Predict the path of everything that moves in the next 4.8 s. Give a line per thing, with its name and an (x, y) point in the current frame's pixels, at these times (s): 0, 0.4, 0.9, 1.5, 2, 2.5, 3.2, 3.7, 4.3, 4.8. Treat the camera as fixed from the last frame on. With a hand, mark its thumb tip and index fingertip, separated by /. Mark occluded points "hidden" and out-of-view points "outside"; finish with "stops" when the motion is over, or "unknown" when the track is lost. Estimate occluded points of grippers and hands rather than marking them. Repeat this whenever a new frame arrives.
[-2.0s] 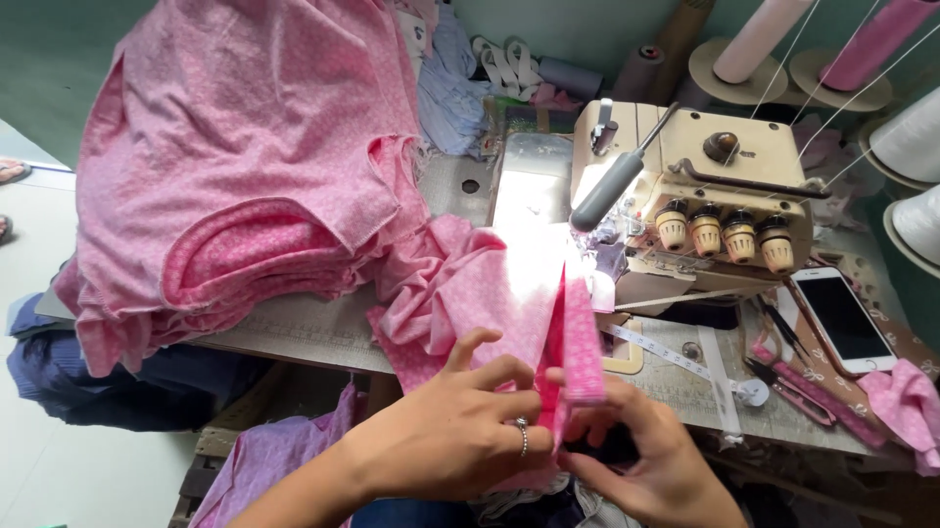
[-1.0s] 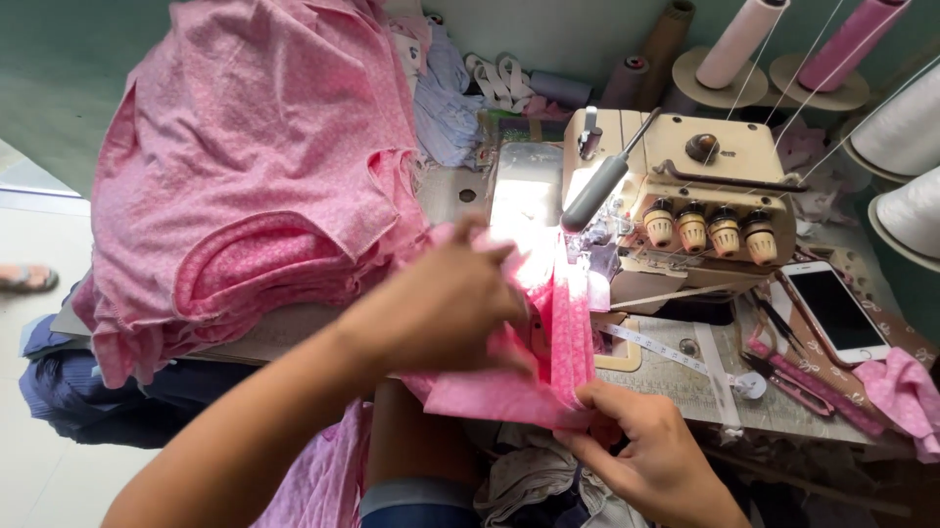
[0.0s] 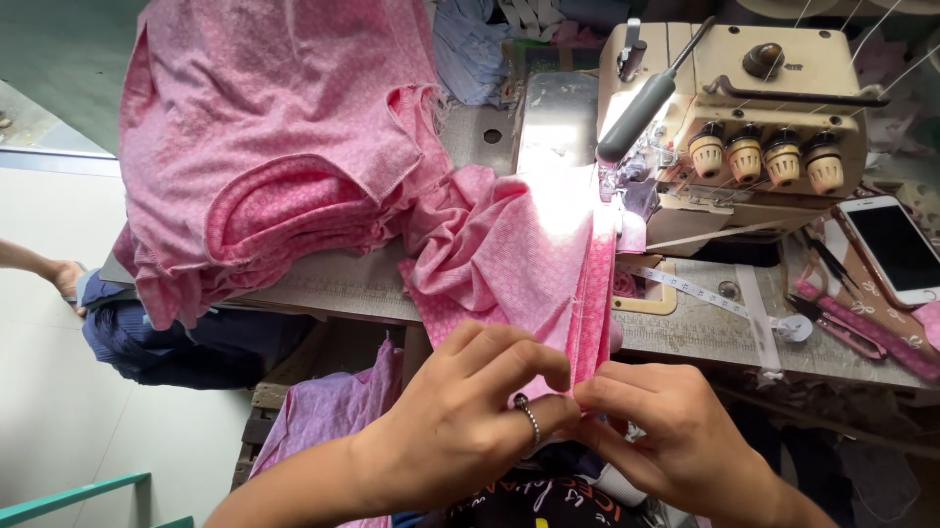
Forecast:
pink floral shirt: (507, 271) (505, 262) (509, 252) (509, 243) (511, 253) (511, 244) (531, 243) (523, 222) (531, 239) (520, 211)
left hand: (571, 410)/(578, 394) (580, 396)/(572, 399) (566, 384)/(553, 378) (518, 394)/(508, 379) (494, 340)/(496, 336) (574, 266)/(576, 263) (559, 241)/(564, 234) (573, 262)/(582, 252) (544, 225)/(551, 210) (545, 138)/(567, 127)
right hand: (564, 423)/(570, 414) (561, 426)/(561, 402) (560, 412)/(562, 397) (592, 275)/(591, 270) (591, 285)/(586, 274) (625, 310)/(622, 308) (625, 318)/(622, 319) (621, 309)/(622, 307) (610, 305)/(612, 304) (608, 228)/(609, 223)

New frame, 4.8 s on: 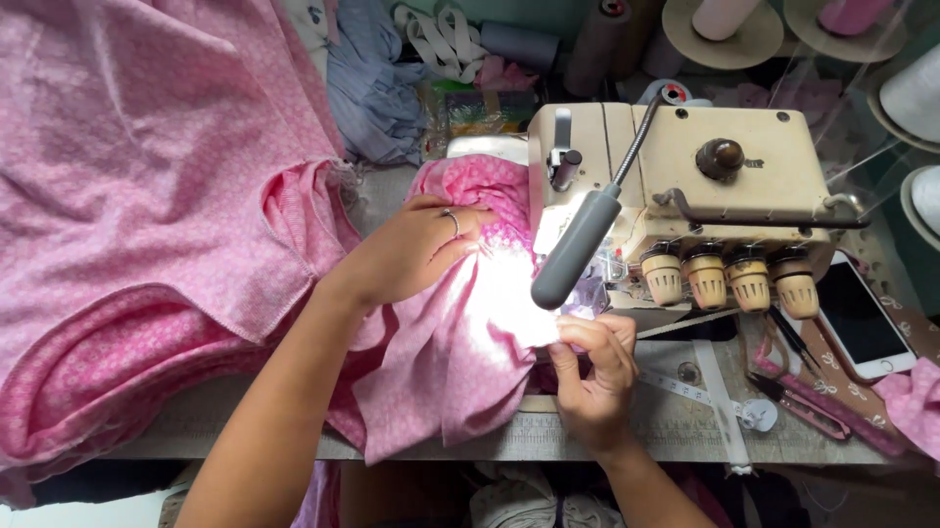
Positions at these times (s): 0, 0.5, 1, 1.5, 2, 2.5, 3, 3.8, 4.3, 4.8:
pink floral shirt: (448, 330) (426, 335) (432, 361) (428, 359) (432, 339) (431, 324) (440, 342) (403, 322) (430, 314) (420, 290)
left hand: (470, 239)/(496, 218) (433, 400)/(426, 403) (429, 423)/(435, 425) (437, 445)/(429, 445) (467, 438)/(444, 440) (502, 385)/(484, 391) (494, 300)/(450, 317) (546, 428)/(515, 412) (491, 366)/(500, 364) (486, 322)/(486, 302)
right hand: (557, 340)/(557, 336) (519, 352)/(532, 338) (503, 358)/(511, 352) (498, 366)/(506, 361) (535, 399)/(528, 389) (555, 437)/(553, 435) (553, 340)/(552, 336) (530, 408)/(530, 396) (552, 436)/(555, 438) (548, 335)/(563, 337)

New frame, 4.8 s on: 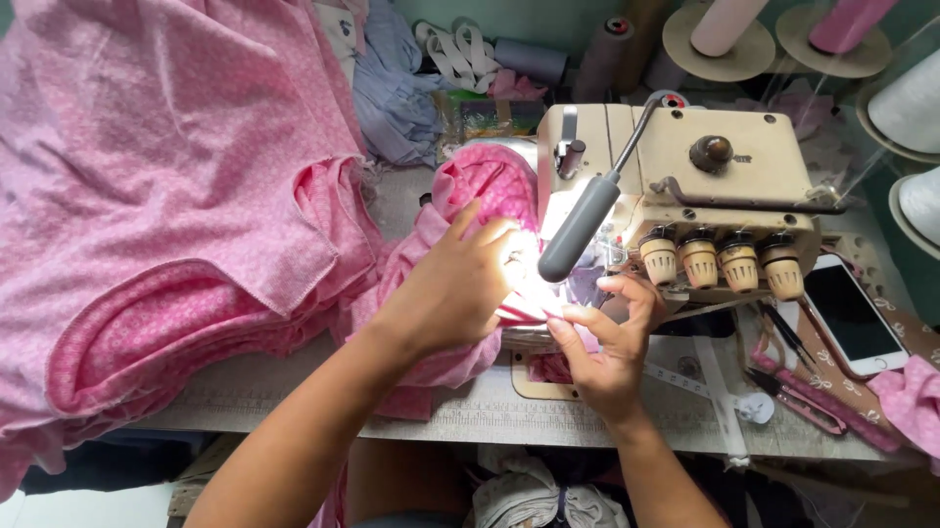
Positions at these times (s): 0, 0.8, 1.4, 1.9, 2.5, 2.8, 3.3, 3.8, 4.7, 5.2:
pink floral shirt: (433, 271) (433, 267) (443, 301) (431, 286) (428, 315) (427, 315) (430, 353) (414, 352) (399, 352) (394, 356)
left hand: (494, 303)/(494, 284) (539, 323)/(519, 319) (564, 366)/(563, 373) (533, 342)/(537, 320) (482, 371)/(510, 386) (331, 304)/(375, 269) (490, 331)/(492, 341) (402, 459)/(364, 454) (370, 447)/(348, 442) (375, 450)/(353, 428)
right hand: (551, 316)/(566, 319) (557, 318)/(563, 316) (559, 349)/(557, 344) (564, 344)/(555, 334) (515, 396)/(521, 390) (511, 402)/(511, 416) (518, 416)/(520, 434) (501, 406)/(497, 378) (465, 379)/(465, 373) (435, 414)/(434, 394)

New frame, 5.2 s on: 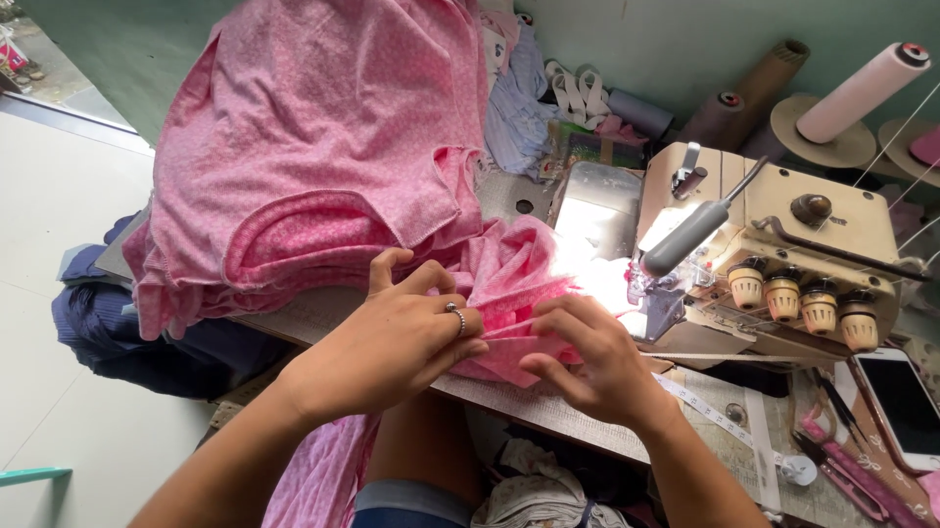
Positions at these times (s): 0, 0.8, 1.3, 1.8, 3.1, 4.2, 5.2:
pink floral shirt: (511, 293) (528, 296) (537, 296) (544, 294) (540, 306) (556, 282) (547, 307)
left hand: (485, 357)/(465, 340) (494, 407)/(468, 401) (503, 415)/(479, 406) (555, 310)/(552, 327) (605, 463)/(606, 470) (569, 320)/(601, 319) (597, 354)/(598, 352)
right hand: (529, 351)/(529, 339) (609, 337)/(609, 325) (595, 327)/(604, 319) (624, 374)/(615, 368) (620, 434)/(604, 414) (626, 414)/(624, 407) (616, 482)/(608, 479)

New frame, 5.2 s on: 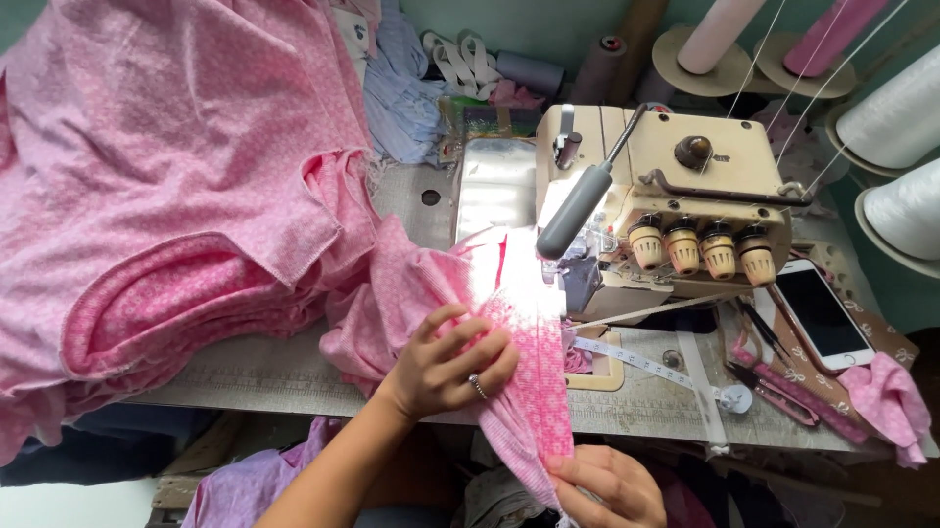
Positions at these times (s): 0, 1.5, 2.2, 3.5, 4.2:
pink floral shirt: (455, 315) (441, 294) (439, 262) (403, 297) (407, 335)
pink thread snips: (775, 395) (775, 395) (775, 395) (544, 283) (777, 398)
left hand: (514, 356)/(516, 354) (541, 385)/(543, 380) (483, 246)/(496, 222) (497, 328)/(501, 319) (451, 372)/(457, 363)
right hand: (560, 484)/(552, 482) (551, 368)/(553, 363) (588, 353)/(591, 343) (544, 299)/(570, 316) (656, 387)/(659, 372)

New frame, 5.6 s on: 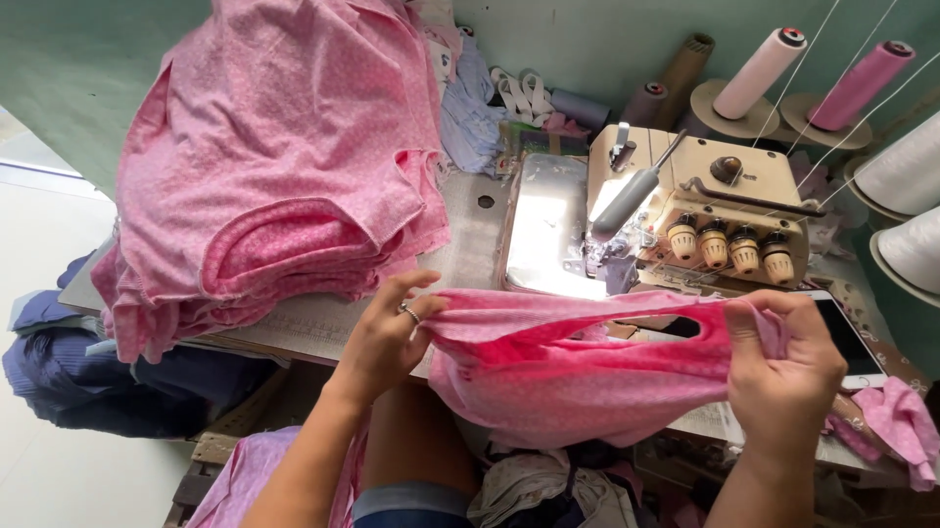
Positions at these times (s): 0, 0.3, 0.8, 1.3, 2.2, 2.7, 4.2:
pink floral shirt: (580, 367) (567, 372) (394, 277) (439, 285) (488, 287) (510, 293) (510, 293)
small pink fabric piece: (734, 506) (734, 506) (734, 506) (734, 506) (734, 506) (734, 506) outside
left hand: (429, 318)/(441, 305) (370, 331)/(387, 302) (568, 229)/(545, 224) (565, 267)/(568, 250) (528, 358)/(523, 320) (424, 351)/(428, 317) outside/(701, 519)
right hand: (725, 306)/(736, 310) (723, 334)/(741, 334) (559, 451)/(536, 392) (539, 362)/(546, 352) (590, 390)/(594, 379) (750, 509)/(749, 492) outside

